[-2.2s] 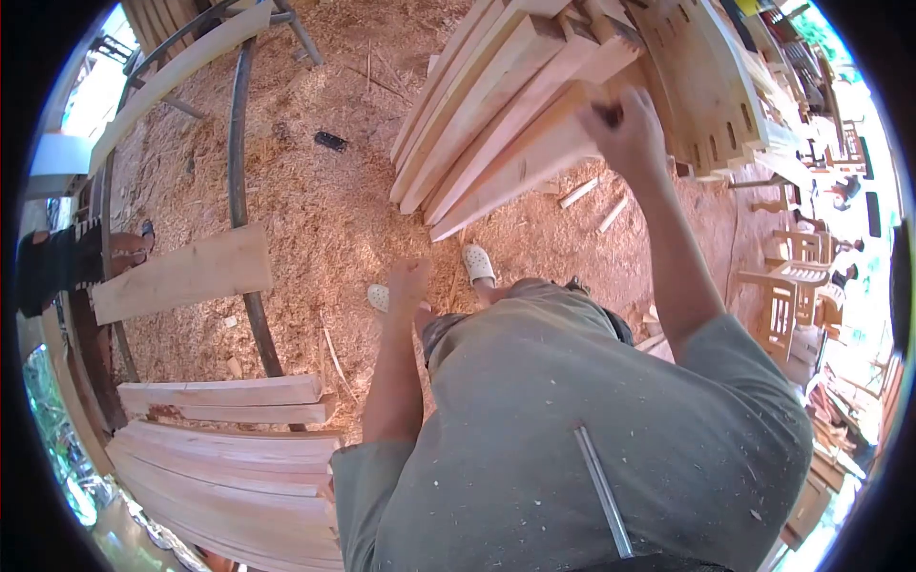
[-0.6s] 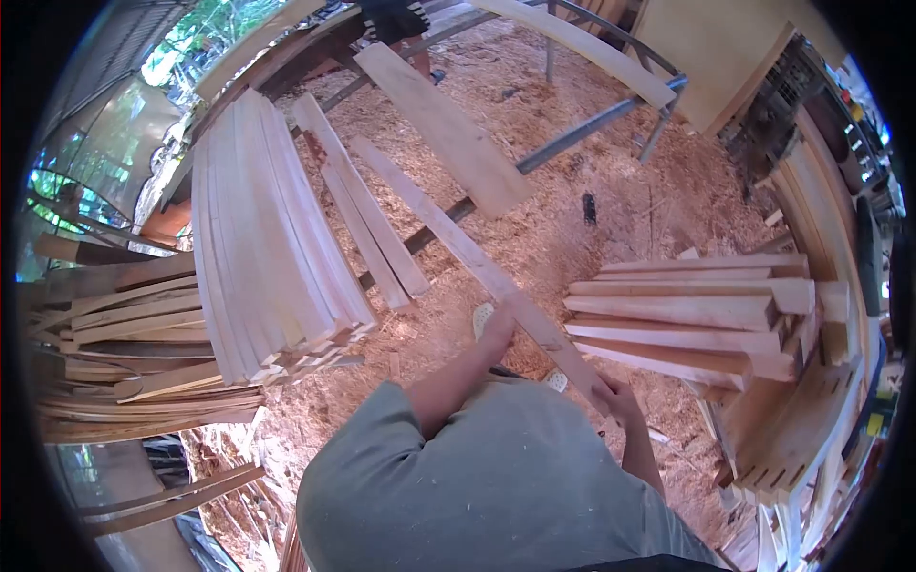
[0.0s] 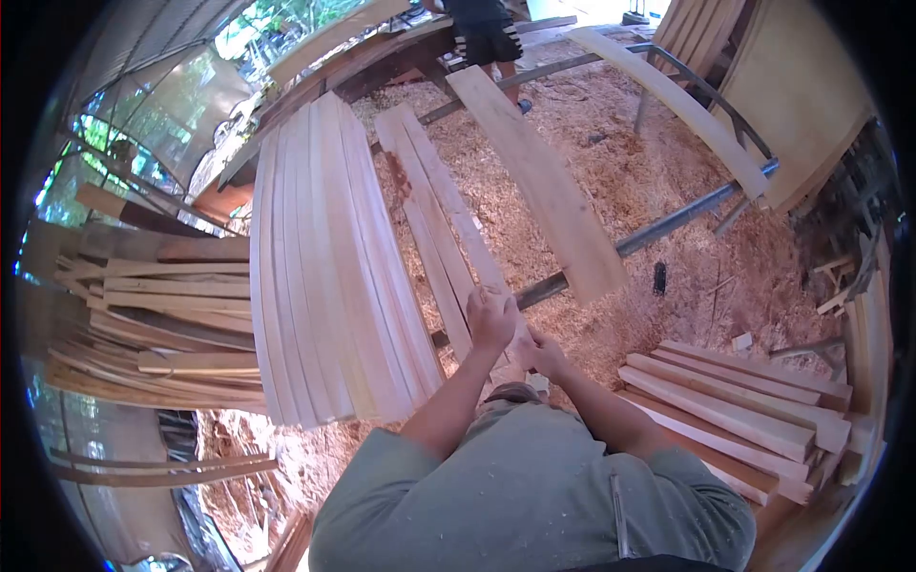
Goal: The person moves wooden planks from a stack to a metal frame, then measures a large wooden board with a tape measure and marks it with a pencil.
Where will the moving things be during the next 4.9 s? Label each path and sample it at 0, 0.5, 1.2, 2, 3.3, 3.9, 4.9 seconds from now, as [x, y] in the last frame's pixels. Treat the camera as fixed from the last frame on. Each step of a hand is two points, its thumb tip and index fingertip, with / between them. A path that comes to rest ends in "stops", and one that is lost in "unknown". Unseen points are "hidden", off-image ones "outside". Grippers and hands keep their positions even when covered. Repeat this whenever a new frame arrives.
wooden plank: hidden hidden [716, 497] [662, 513] [479, 229] [486, 241] [480, 220]
left hand: [512, 300]/[492, 294] [488, 284]/[472, 270] [628, 388]/[620, 384] [624, 400]/[624, 402] [505, 250]/[472, 229] [504, 246]/[477, 231] [521, 273]/[487, 259]
right hand: [523, 341]/[521, 330] [598, 365]/[606, 353] [723, 488]/[742, 483] unknown

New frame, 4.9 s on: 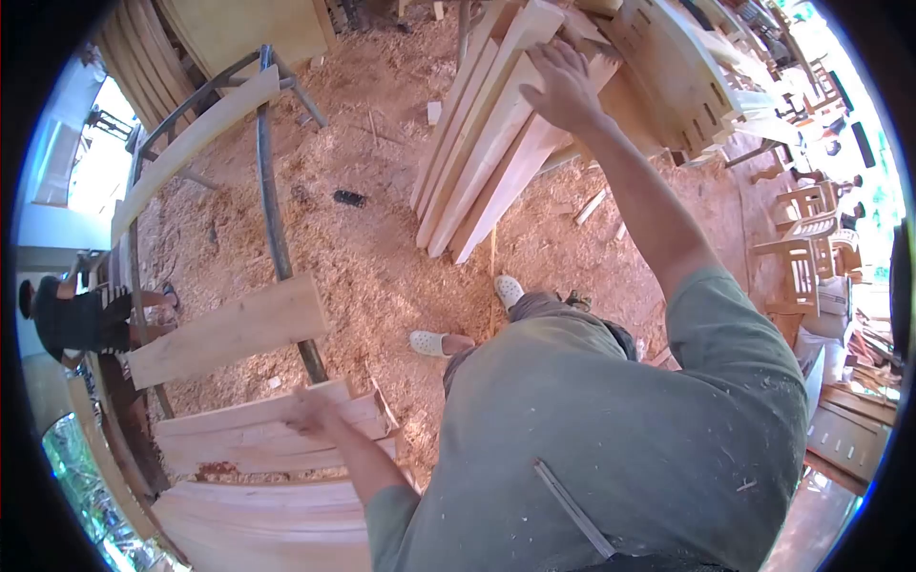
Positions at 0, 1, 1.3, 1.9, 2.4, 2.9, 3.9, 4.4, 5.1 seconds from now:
wooden plank: [494, 136] [632, 265] [587, 221] [382, 350] [285, 423] [270, 460] stops
wooden plank: hidden hidden hidden hidden hidden hidden [496, 202] [648, 241] [435, 288]
left hand: [294, 388]/[282, 416] [543, 286]/[532, 275] [512, 198]/[507, 205] [335, 370]/[333, 376] [388, 396]/[389, 398] [368, 436]/[363, 449] [441, 303]/[444, 301] [502, 241]/[511, 239] [399, 275]/[382, 289]
right hand: [532, 83]/[538, 54] [808, 244]/[822, 239] [806, 202]/[805, 185] [615, 268]/[588, 256] [431, 409]/[409, 398] [462, 269]/[459, 265] [522, 159]/[513, 112] [871, 213]/[871, 162] [682, 239]/[661, 247]

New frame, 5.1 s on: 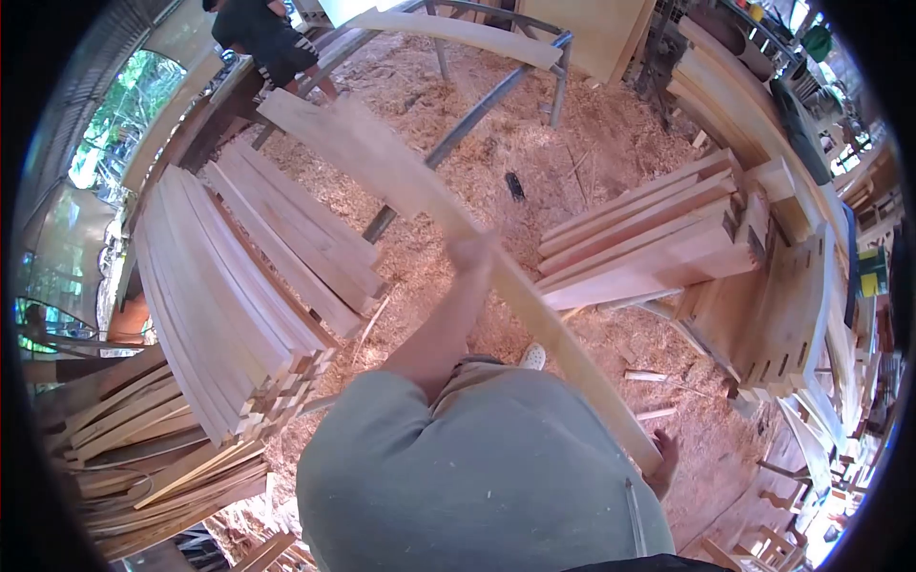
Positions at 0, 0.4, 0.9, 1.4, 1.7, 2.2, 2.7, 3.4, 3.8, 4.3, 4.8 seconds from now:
wooden plank: [501, 272] [360, 258] [290, 237] [299, 242] [289, 248] stops
wooden plank: hidden hidden hidden hidden [649, 254] [637, 313] [650, 432] [446, 289] [330, 239] [314, 233] [302, 232]
left hand: [493, 234]/[474, 232] [350, 229]/[331, 238] [320, 246]/[294, 260] [324, 249]/[309, 269] [350, 247]/[327, 247] [511, 303]/[500, 304] [581, 343]/[582, 345] [419, 239]/[408, 244] [347, 239]/[319, 239] [338, 239]/[322, 239] [371, 244]/[358, 234]
right hand: [676, 439]/[656, 432] [534, 353]/[525, 338] [424, 277]/[424, 272] [602, 311]/[602, 308] [714, 224]/[743, 218] [608, 318]/[613, 299] [775, 567]/[786, 547] [649, 419]/[645, 408] [459, 320]/[457, 325] [593, 228]/[611, 221] [685, 203]/[711, 195]

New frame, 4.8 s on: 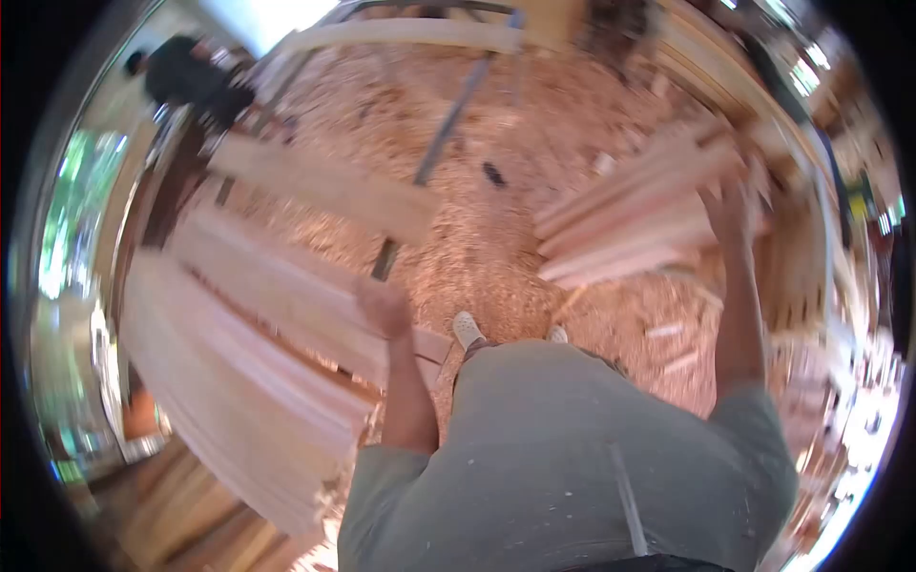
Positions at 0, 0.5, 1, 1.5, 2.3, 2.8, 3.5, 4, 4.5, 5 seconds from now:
wooden plank: [644, 222] [687, 307] [638, 288] [389, 291] [330, 276] [317, 282] [304, 262] stops
wooden plank: hidden hidden hidden hidden hidden hidden [674, 197] [645, 213] [651, 205] [649, 259]
left hand: [386, 286]/[370, 280] [594, 301]/[596, 270] [648, 321]/[658, 315] [378, 287]/[376, 274] [318, 252]/[295, 263] [303, 251]/[275, 269] [358, 275]/[336, 289] [415, 327]/[385, 325] [440, 332]/[402, 337] [433, 328]/[401, 327]
right hand: [703, 185]/[725, 172] [855, 306]/[855, 284] [802, 441]/[807, 430] [594, 355]/[585, 346] [473, 303]/[452, 323] [424, 310]/[417, 319] [741, 136]/[755, 132] [710, 155]/[730, 131] [712, 156]/[728, 130] [678, 258]/[680, 226]

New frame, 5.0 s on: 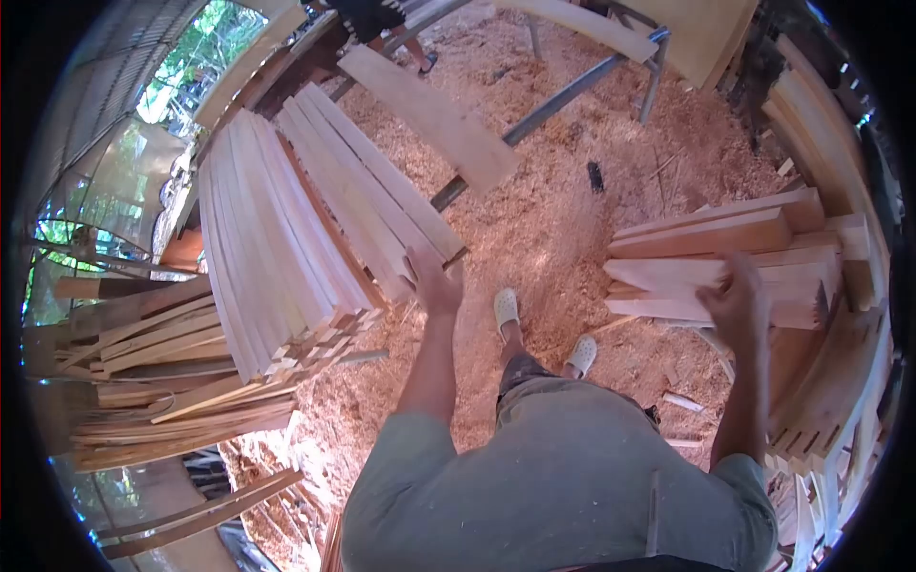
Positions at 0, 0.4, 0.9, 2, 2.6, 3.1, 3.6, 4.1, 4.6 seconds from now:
wooden plank: [673, 279] [711, 334] [706, 333] [372, 181] [363, 180] stops
wooden plank: hidden hidden hidden [721, 307] [721, 307] [726, 303] [678, 348] [676, 374] [526, 235]
left hand: [456, 262]/[429, 248] [616, 300]/[626, 324] [694, 253]/[696, 259] [411, 206]/[396, 206] [381, 213]/[364, 216] [547, 244]/[543, 231] [627, 348]/[627, 345] [663, 280]/[664, 288] [497, 175]/[475, 172]
right hand: [705, 295]/[720, 263] [810, 440]/[848, 398] outside [457, 252]/[458, 263] [655, 254]/[683, 238] [775, 327]/[793, 306] [732, 435]/[770, 403] outside [695, 449]/[687, 434]

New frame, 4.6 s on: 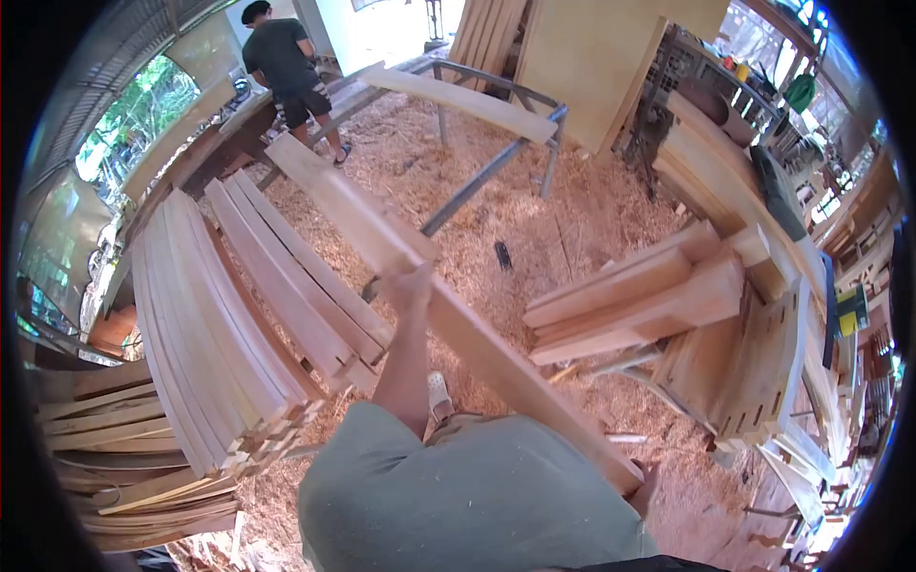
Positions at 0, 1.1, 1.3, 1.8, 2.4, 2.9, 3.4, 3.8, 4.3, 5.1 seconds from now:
wooden plank: [451, 317] [296, 273] [303, 271] stops
wooden plank: [644, 322] [644, 322] [642, 326] [597, 354] [646, 464] [529, 362] [404, 331] [309, 278] [274, 286] [268, 289]
left hand: [424, 266]/[403, 265] [336, 276]/[329, 268] [325, 272]/[310, 267] [478, 343]/[477, 337] [541, 369]/[554, 376] [497, 306]/[486, 311] [358, 283]/[347, 291] [354, 308]/[341, 307] [317, 316]/[301, 311] [316, 316]/[306, 316]
right hand: [649, 463]/[637, 455] [506, 318]/[525, 292] [686, 271]/[709, 263] [621, 365]/[637, 328] unknown

